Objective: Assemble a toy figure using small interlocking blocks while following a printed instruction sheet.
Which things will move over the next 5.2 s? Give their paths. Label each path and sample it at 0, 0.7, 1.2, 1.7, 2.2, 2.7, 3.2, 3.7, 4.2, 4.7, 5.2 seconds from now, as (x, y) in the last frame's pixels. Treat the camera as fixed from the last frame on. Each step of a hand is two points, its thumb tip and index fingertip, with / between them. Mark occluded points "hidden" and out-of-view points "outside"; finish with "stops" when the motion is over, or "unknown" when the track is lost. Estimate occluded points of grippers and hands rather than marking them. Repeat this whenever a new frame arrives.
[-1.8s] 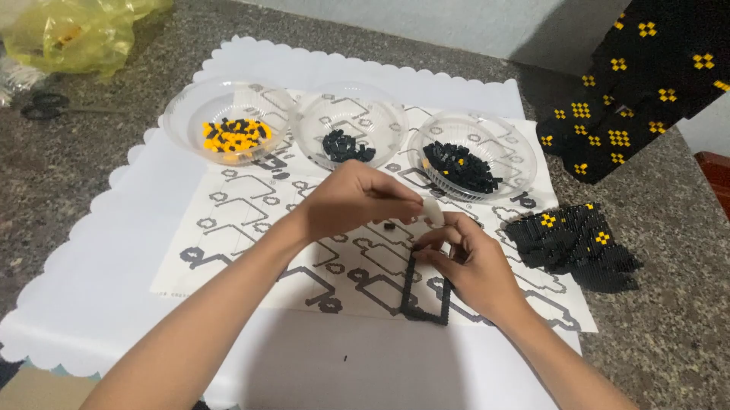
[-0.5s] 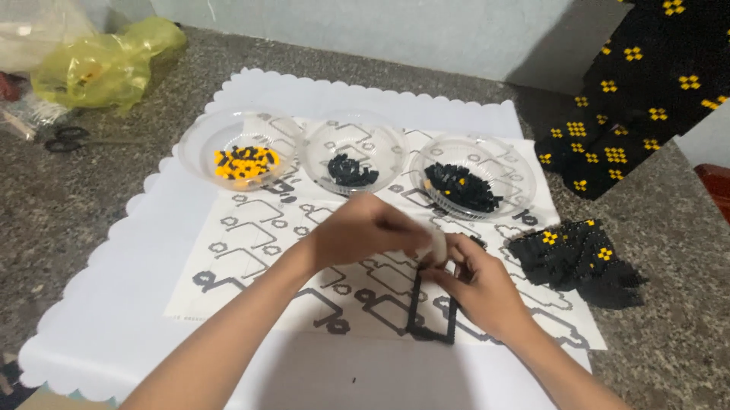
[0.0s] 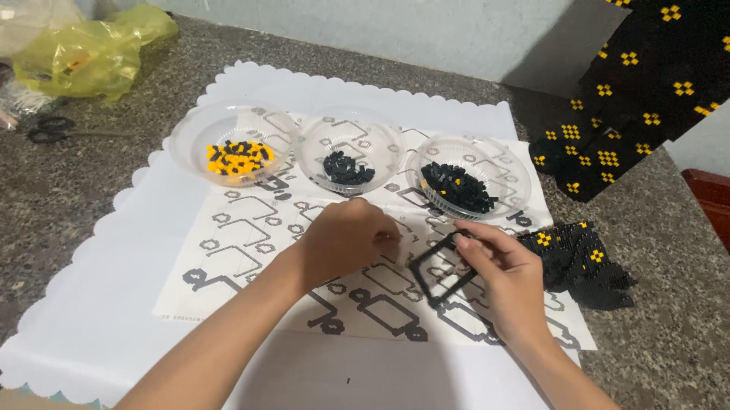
black rectangular block frame: (444, 269) (422, 260) (409, 255) (418, 263) (411, 287) (410, 289) (419, 292) stops
translucent white plastic block tool: (417, 253) (395, 256) (395, 256) (406, 254) (416, 252) (427, 251) (405, 231) (396, 248) hidden hidden hidden
left hand: (384, 238)/(395, 254) (411, 228)/(413, 240) (400, 220)/(408, 234) (410, 243)/(416, 248) (384, 245)/(379, 245) (416, 249)/(417, 250) (402, 229)/(403, 226) (388, 243)/(388, 239) stops
right hand: (457, 243)/(457, 224) (472, 241)/(452, 235) (459, 257)/(450, 236) (431, 263)/(426, 242) (421, 275)/(418, 255) (437, 280)/(426, 272) (465, 261)/(455, 236) (496, 224)/(497, 211) (465, 188)/(461, 167) (456, 193)/(455, 183) (457, 183)/(452, 179)

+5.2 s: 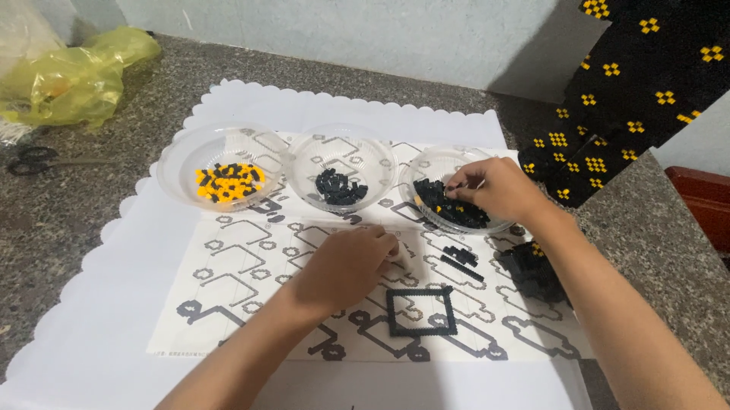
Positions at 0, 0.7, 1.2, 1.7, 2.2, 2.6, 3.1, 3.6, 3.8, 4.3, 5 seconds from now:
tiny black block: hidden (449, 202) (438, 243) (462, 215) hidden hidden hidden hidden hidden hidden hidden
small black block: hidden hidden hidden hidden hidden hidden hidden hidden (469, 184) (446, 250) (426, 248)
left hand: (386, 262)/(389, 252) (386, 262)/(390, 251) (430, 259)/(438, 240) (423, 250)/(429, 230) (419, 246)/(427, 235) (422, 250)/(428, 240) (422, 252)/(426, 241) (423, 252)/(427, 242) (422, 249)/(427, 241) (441, 260)/(445, 244) (419, 249)/(425, 243)
right hand: (450, 194)/(445, 190) (452, 208)/(450, 203) (439, 259)/(434, 251) (469, 221)/(462, 215) (490, 198)/(483, 195) (460, 205)/(457, 202) (475, 200)/(471, 197) (469, 195)/(466, 189) (469, 190)/(470, 186) (446, 265)/(442, 261) (457, 262)/(430, 262)

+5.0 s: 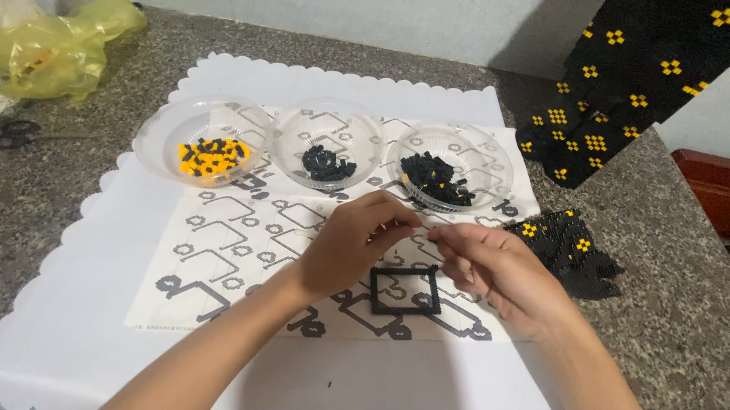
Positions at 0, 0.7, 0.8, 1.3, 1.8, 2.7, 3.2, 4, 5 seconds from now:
black rectangular block frame: (405, 290) (387, 300) (386, 300) (374, 285) (373, 286) (369, 282) stops
small black block: (420, 225) (409, 236) (408, 238) hidden hidden hidden hidden hidden hidden
left hand: (413, 226)/(419, 220) (404, 238)/(408, 233) (405, 240)/(409, 237) (410, 257)/(409, 253) (404, 261)/(403, 260) (400, 253)/(406, 256) (397, 253)/(403, 255) (396, 249)/(402, 257) (397, 237)/(396, 235)
right hand: (452, 241)/(425, 241) (405, 277)/(405, 267) (415, 278)/(409, 272) (400, 271)/(406, 261) (404, 271)/(404, 260) (404, 267)/(403, 258) (403, 266)/(400, 255) (405, 267)/(401, 258) (400, 286)/(404, 259)

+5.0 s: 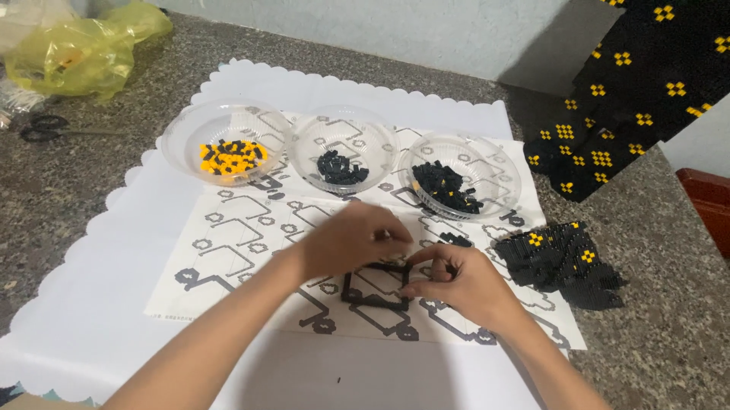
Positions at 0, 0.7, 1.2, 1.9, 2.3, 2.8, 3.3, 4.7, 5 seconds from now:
black rectangular block frame: (376, 286) (377, 288) (378, 287) (381, 285) (385, 286) (385, 286) (386, 287) (389, 284) (402, 286)
translucent white plastic block tool: (394, 249) (406, 239) (425, 246) (408, 213) (386, 247) (392, 243) (400, 239) stops
left hand: (409, 243)/(408, 242) (401, 247)/(407, 246) (413, 241)/(419, 243) (398, 212)/(406, 212) (389, 228)/(387, 222) (439, 243)/(440, 230) (388, 260)/(386, 255) (376, 266)/(380, 262) (372, 264)/(376, 259)
right hand: (409, 292)/(414, 266) (414, 274)/(413, 265) (408, 271)/(418, 280) (417, 271)/(414, 255) (459, 228)/(436, 208) (447, 238)/(442, 203) (427, 271)/(419, 250) (423, 273)/(414, 253) (432, 278)/(423, 261)

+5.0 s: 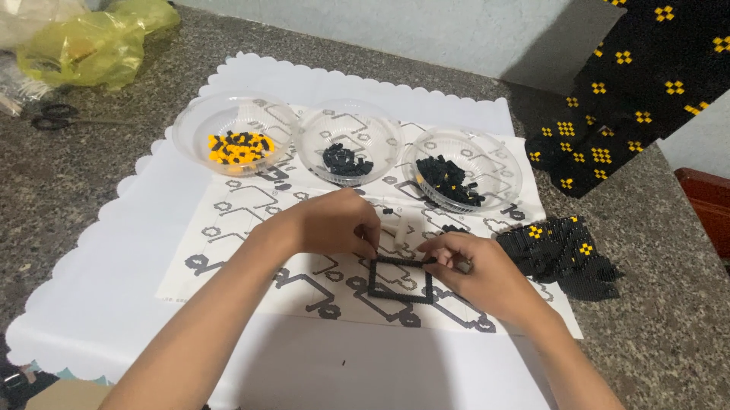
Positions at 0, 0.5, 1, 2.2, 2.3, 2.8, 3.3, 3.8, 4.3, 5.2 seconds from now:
translucent white plastic block tool: (401, 232) (401, 232) (401, 232) (401, 232) (401, 232) (401, 232) (377, 224) (382, 249) (378, 241) (384, 239)
left hand: (373, 256)/(377, 252) (375, 261)/(377, 254) (377, 259)/(380, 253) (375, 251)/(381, 250) (377, 251)/(381, 249) (391, 226)/(391, 216) (363, 217)/(371, 223) (370, 240)/(379, 233) (368, 240)/(376, 228) (374, 245)/(388, 225)

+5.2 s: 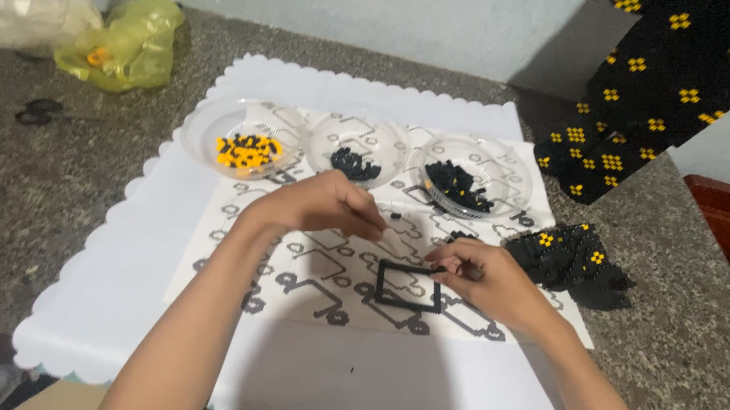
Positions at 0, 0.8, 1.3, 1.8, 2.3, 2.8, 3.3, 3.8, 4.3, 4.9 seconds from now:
black rectangular block frame: (408, 286) (405, 282) (416, 263) (405, 280) stops
left hand: (381, 247)/(395, 226) (384, 230)/(386, 226) (383, 239)/(398, 235) (380, 266)/(389, 258) (385, 253)/(390, 247) (386, 254)/(388, 251) (381, 251)/(386, 257) (379, 249)/(385, 258) (386, 255)/(391, 254) (388, 253)/(390, 253)
right hand: (437, 278)/(428, 262) (434, 274)/(426, 259) (443, 258)/(436, 239) (436, 276)/(431, 259) (434, 277)/(428, 261) (436, 275)/(431, 263) (429, 273)/(434, 273) (430, 271)/(447, 276) (499, 177)/(492, 174) (463, 191)/(460, 182)

